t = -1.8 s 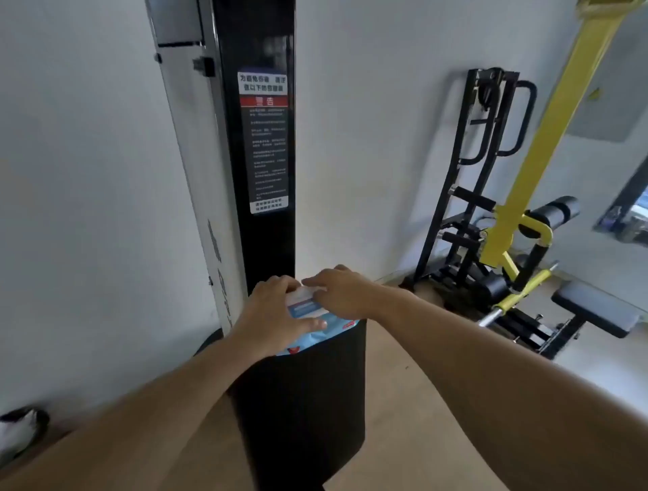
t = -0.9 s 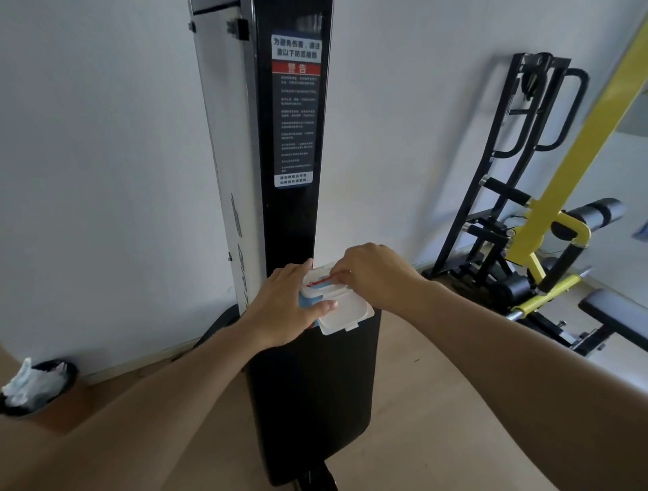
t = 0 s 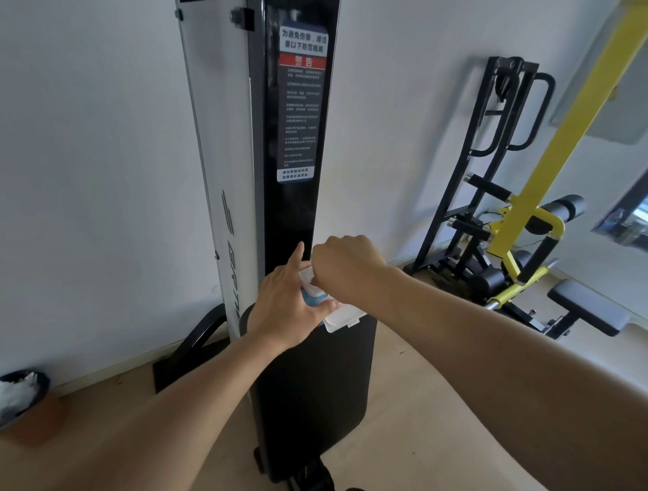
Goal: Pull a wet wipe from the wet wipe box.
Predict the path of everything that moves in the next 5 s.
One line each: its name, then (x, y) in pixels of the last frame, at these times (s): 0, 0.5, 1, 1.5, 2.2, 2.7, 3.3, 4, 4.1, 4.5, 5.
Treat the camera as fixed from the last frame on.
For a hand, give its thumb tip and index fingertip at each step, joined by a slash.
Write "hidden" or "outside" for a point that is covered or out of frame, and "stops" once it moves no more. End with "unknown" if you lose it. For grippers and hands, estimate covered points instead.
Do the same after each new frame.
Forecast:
blue wet wipe pack with white flip lid: (325, 300) (321, 302) (319, 295) (334, 292) (334, 292) (335, 294) (331, 290) (332, 287) (335, 286) (335, 288) (330, 294)
white wet wipe: hidden hidden hidden hidden hidden hidden hidden (331, 260) (335, 251) (327, 256) (318, 271)
left hand: (341, 298)/(298, 239) (339, 301)/(297, 240) (335, 297)/(312, 264) (338, 296)/(323, 267) (341, 296)/(323, 268) (341, 299)/(319, 262) (338, 294)/(313, 255) (334, 291)/(312, 258) (335, 292)/(313, 259) (336, 292)/(314, 267) (337, 292)/(318, 265)
right hand: (316, 266)/(325, 268) (314, 268)/(321, 269) (330, 282)/(332, 259) (367, 267)/(363, 254) (335, 265)/(330, 268) (328, 268)/(329, 269) (332, 265)/(326, 267) (335, 238)/(334, 247) (344, 226)/(341, 234) (337, 234)/(323, 232) (318, 265)/(320, 260)

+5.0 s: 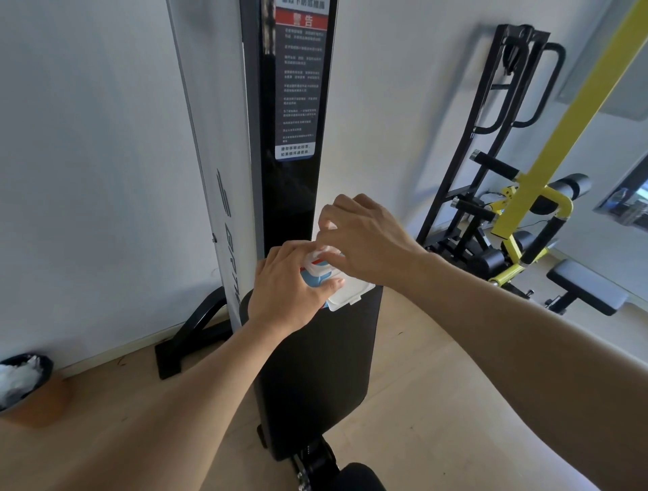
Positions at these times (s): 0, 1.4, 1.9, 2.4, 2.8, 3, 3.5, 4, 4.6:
white wet wipe: (320, 255) (331, 249) (330, 235) (325, 234) (337, 222) (344, 217) (409, 204) (366, 292) (389, 268)
left hand: (341, 276)/(321, 249) (328, 246)/(319, 247) (316, 240)/(311, 252) (311, 234)/(307, 241) (312, 239)/(304, 248) (322, 246)/(309, 253) (318, 244)/(308, 245) (312, 244)/(316, 252) (335, 235)/(313, 229)
right hand: (321, 248)/(322, 243) (326, 235)/(326, 228) (339, 213)/(345, 220) (322, 222)/(332, 220) (356, 191)/(356, 201) (373, 186)/(367, 190) (400, 145)/(398, 156) (330, 246)/(322, 255) (375, 228)/(368, 220)

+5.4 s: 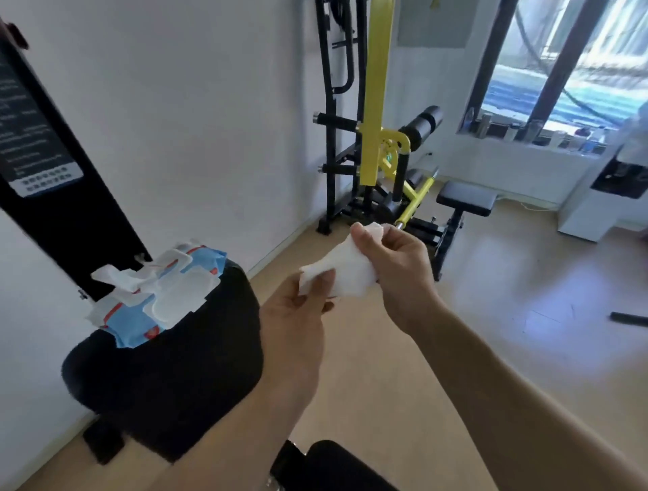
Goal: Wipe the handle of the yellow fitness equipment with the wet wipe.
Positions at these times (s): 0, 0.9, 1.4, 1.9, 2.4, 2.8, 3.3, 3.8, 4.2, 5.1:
white wet wipe: (344, 267) (504, 244) (420, 187) (407, 170) (411, 179) (409, 175) (439, 154) (410, 172) (413, 173) (406, 161)
small torn scrap of white wipe: hidden hidden hidden hidden hidden hidden (389, 199) (398, 175) (390, 173) hidden
left hand: (332, 270)/(337, 271) (504, 223)/(492, 235) (399, 181)/(404, 182) (381, 169)/(389, 173) (418, 171)/(412, 175) (407, 165)/(405, 171) (391, 185)/(393, 183) (420, 166)/(403, 165) (407, 167)/(398, 175) (398, 147)/(398, 148)
right hand: (354, 226)/(357, 247) (501, 249)/(493, 246) (433, 178)/(428, 182) (420, 144)/(418, 153) (416, 168)/(417, 161) (421, 167)/(420, 160) (449, 141)/(444, 150) (410, 172)/(408, 166) (415, 155)/(415, 159) (399, 165)/(401, 161)

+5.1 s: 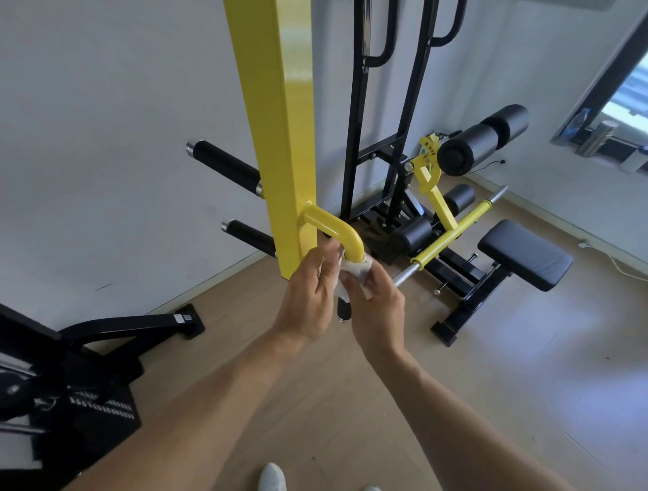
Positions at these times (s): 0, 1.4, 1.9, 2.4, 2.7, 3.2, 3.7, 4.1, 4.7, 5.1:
left hand: (333, 251)/(345, 242) (356, 212)/(351, 208) (380, 218)/(353, 221) (362, 224)/(315, 207) (360, 239)/(326, 205) (352, 247)/(382, 208) (349, 224)/(390, 212) (345, 275)/(327, 224) (344, 266)/(326, 232) (340, 230)/(338, 193)
right hand: (342, 274)/(352, 262) (345, 258)/(352, 238) (351, 257)/(352, 256) (345, 269)/(350, 250) (348, 263)/(353, 242) (347, 265)/(350, 247) (338, 272)/(344, 262) (341, 266)/(346, 248) (340, 268)/(348, 265) (339, 273)/(346, 263)

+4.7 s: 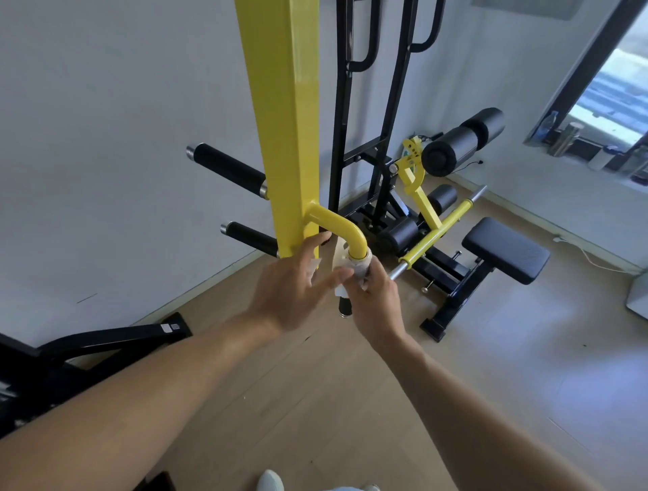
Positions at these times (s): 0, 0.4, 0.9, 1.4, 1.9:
white wet wipe: (351, 269) (346, 279) (342, 293) (349, 265) (347, 271)
left hand: (348, 266)/(326, 234) (342, 232)/(339, 195) (343, 232)/(339, 189) (346, 233)/(342, 189) (347, 238)/(340, 192)
right hand: (341, 269)/(348, 265) (340, 274)/(346, 263) (341, 284)/(346, 274) (346, 262)/(350, 252) (344, 272)/(351, 260)

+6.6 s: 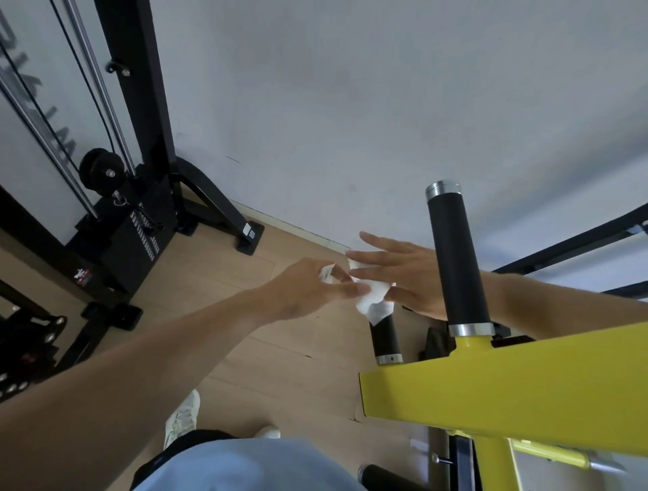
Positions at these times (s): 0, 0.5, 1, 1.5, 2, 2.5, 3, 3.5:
white wet wipe: hidden (498, 263) (369, 369) (362, 284) (360, 273) (359, 279) (370, 292) (358, 270)
small torn scrap of white wipe: (327, 273) (353, 242) (368, 258) (348, 254) (348, 264) (355, 259) (359, 259) (359, 255)
left hand: (367, 284)/(354, 288) (384, 269)/(371, 255) (392, 276)/(381, 274) (362, 263)/(337, 282) (349, 281)/(375, 266) (358, 284)/(378, 279) (358, 277)/(384, 269) (366, 276)/(377, 278)

